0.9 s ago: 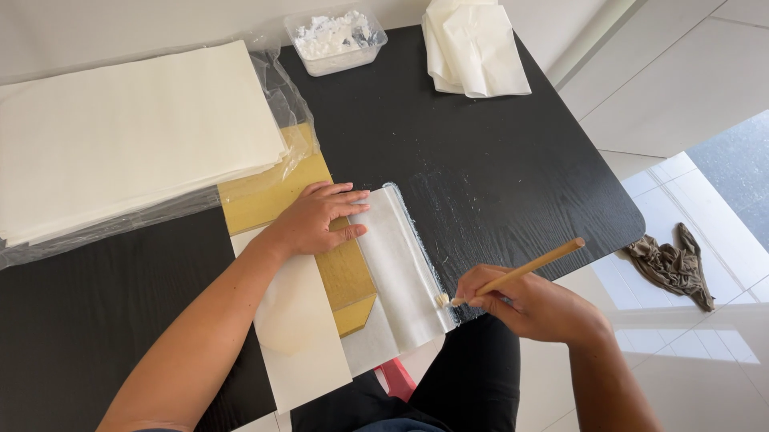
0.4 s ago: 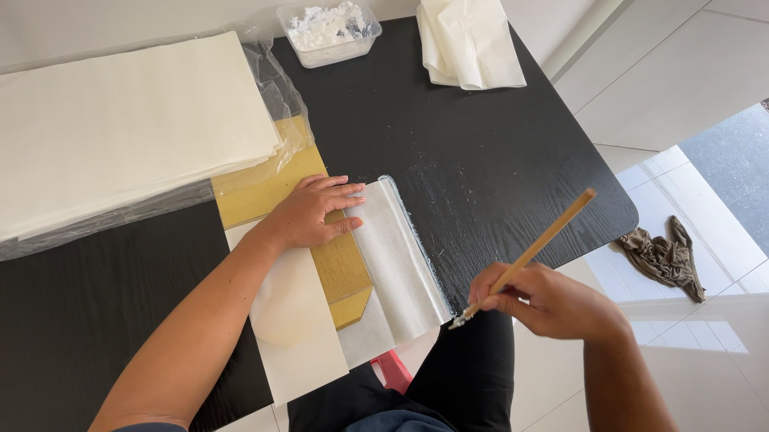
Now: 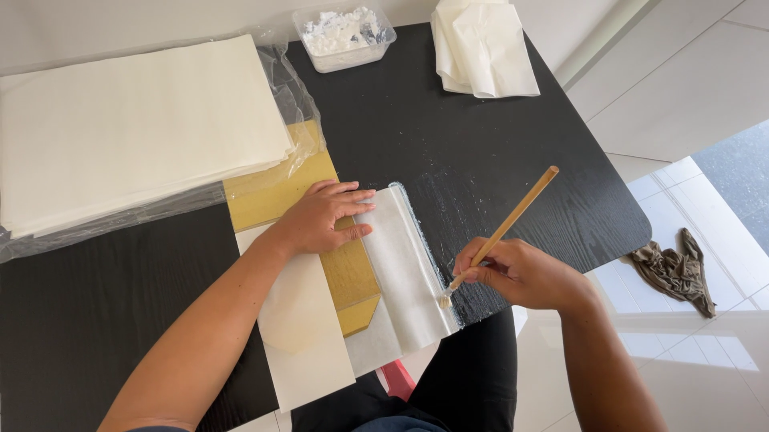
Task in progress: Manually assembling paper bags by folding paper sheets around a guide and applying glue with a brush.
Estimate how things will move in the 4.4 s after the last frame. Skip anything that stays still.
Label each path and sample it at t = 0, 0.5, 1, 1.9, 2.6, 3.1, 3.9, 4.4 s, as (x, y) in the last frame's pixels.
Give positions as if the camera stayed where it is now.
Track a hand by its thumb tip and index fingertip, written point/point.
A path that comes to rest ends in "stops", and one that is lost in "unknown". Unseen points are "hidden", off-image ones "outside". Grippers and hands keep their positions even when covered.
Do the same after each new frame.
wooden glue brush: (501, 233) (473, 166) (460, 158) (505, 236) (502, 236) (490, 196) (579, 351) (611, 373)
right hand: (466, 274)/(458, 273) (435, 204)/(429, 202) (416, 171)/(414, 172) (461, 270)/(455, 272) (472, 283)/(466, 280) (449, 237)/(446, 237) (513, 333)/(504, 336) (526, 359)/(519, 364)

